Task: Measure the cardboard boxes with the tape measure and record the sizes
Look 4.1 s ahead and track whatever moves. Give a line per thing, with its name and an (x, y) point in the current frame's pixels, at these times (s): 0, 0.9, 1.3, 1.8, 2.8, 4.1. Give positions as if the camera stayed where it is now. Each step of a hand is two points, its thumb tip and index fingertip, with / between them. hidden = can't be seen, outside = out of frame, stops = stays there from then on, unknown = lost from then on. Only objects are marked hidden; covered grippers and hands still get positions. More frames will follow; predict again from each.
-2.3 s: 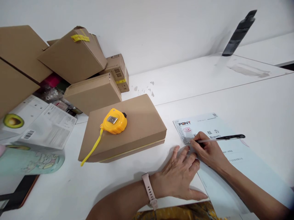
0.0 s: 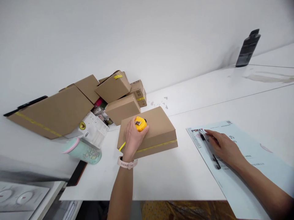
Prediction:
yellow tape measure: (141, 124) (120, 136) (110, 134) (114, 132) (162, 164) (120, 167)
black and clear pen: (210, 150) (211, 159) stops
left hand: (147, 126)/(139, 118) (114, 135)/(122, 135) (105, 130)/(111, 132) (109, 127)/(114, 126) (148, 166)/(162, 158) (119, 167)/(115, 157)
right hand: (210, 137)/(203, 132) (173, 112)/(179, 118) (164, 115)/(171, 120) (163, 117)/(165, 125) (144, 108)/(148, 110) (174, 116)/(170, 119)

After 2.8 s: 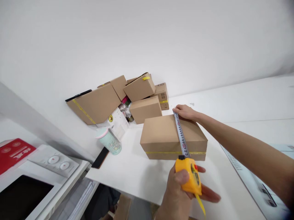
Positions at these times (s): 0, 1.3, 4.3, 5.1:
yellow tape measure: (188, 175) (140, 164) hidden (155, 174)
left hand: (182, 171)/(195, 167) (144, 163)/(139, 153) unknown
right hand: (172, 110)/(175, 113) (209, 124)/(202, 127) (175, 113)/(172, 113) (232, 137)/(218, 135)

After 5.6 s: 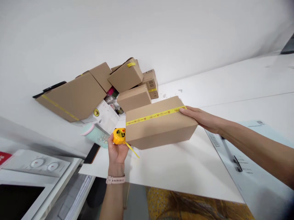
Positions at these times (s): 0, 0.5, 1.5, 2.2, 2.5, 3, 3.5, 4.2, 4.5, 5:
yellow tape measure: (120, 136) (129, 134) (149, 116) stops
cardboard box with yellow tape stripe: (160, 123) (166, 123) (164, 123) stops
black and clear pen: (232, 154) (232, 154) (277, 138) (251, 131) (252, 136) (249, 137) stops
left hand: (115, 132)/(120, 129) (125, 131)/(128, 128) (243, 193)/(241, 168) (258, 202)/(237, 159) (256, 197)/(235, 156) (255, 202)/(234, 159) (257, 202)/(235, 158) (255, 199)/(234, 158) stops
right hand: (179, 108)/(172, 109) (194, 134)/(193, 118) (254, 127)/(242, 124) (217, 134)/(223, 140) (218, 138)/(226, 144) (218, 140)/(228, 146) (218, 140)/(226, 147) (220, 141)/(228, 146) stops

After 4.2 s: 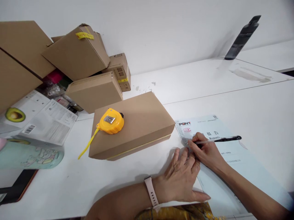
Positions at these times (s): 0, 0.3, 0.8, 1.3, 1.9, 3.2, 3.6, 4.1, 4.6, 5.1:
black and clear pen: (215, 141) (214, 140) (215, 140) (216, 139) (216, 139) (217, 138) (218, 137) (216, 138) (197, 149) (197, 145)
left hand: (217, 201)/(199, 157) (216, 201)/(199, 158) (216, 201)/(199, 158) (217, 200)/(199, 157) (218, 202)/(200, 158) (218, 201)/(199, 159) (217, 199)/(199, 160) (216, 200)/(199, 159) (215, 203)/(199, 162) (124, 124)/(104, 108)
right hand: (188, 140)/(194, 145) (188, 141)/(194, 146) (187, 141)/(195, 145) (188, 142)/(196, 145) (188, 141)/(195, 145) (190, 140)/(198, 145) (190, 140)/(197, 145) (190, 140)/(197, 145) (202, 139)/(187, 129) (196, 133)/(190, 124)

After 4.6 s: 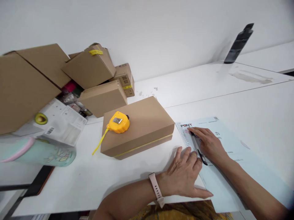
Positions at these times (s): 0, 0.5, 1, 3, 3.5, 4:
yellow tape measure: (119, 123) (121, 121) (141, 147) hidden (92, 130) (148, 184)
left hand: (216, 197)/(200, 160) (130, 123)/(114, 111) (130, 154)/(147, 142) unknown
right hand: (203, 139)/(188, 130) (197, 133)/(191, 126) (206, 130)/(193, 135) (156, 113)/(158, 119) unknown

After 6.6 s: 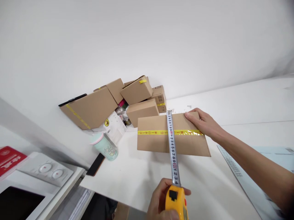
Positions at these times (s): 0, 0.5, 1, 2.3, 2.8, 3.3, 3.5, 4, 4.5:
yellow tape measure: (176, 204) (177, 204) (178, 204) hidden (182, 208) (179, 144) (164, 131) (161, 128) (161, 128)
cardboard box with yellow tape stripe: (172, 133) (172, 132) (171, 133) (170, 140) (179, 139) stops
black and clear pen: (271, 177) (271, 177) (271, 177) (271, 177) (271, 177) (271, 177) (271, 177) (270, 188) outside
right hand: (185, 113)/(187, 117) (184, 113)/(180, 113) (184, 117)/(169, 114) (204, 144)/(195, 132) outside/(281, 154) (203, 135)/(188, 122) (243, 138)/(237, 138) (247, 166)/(245, 165) (254, 157)/(263, 172)

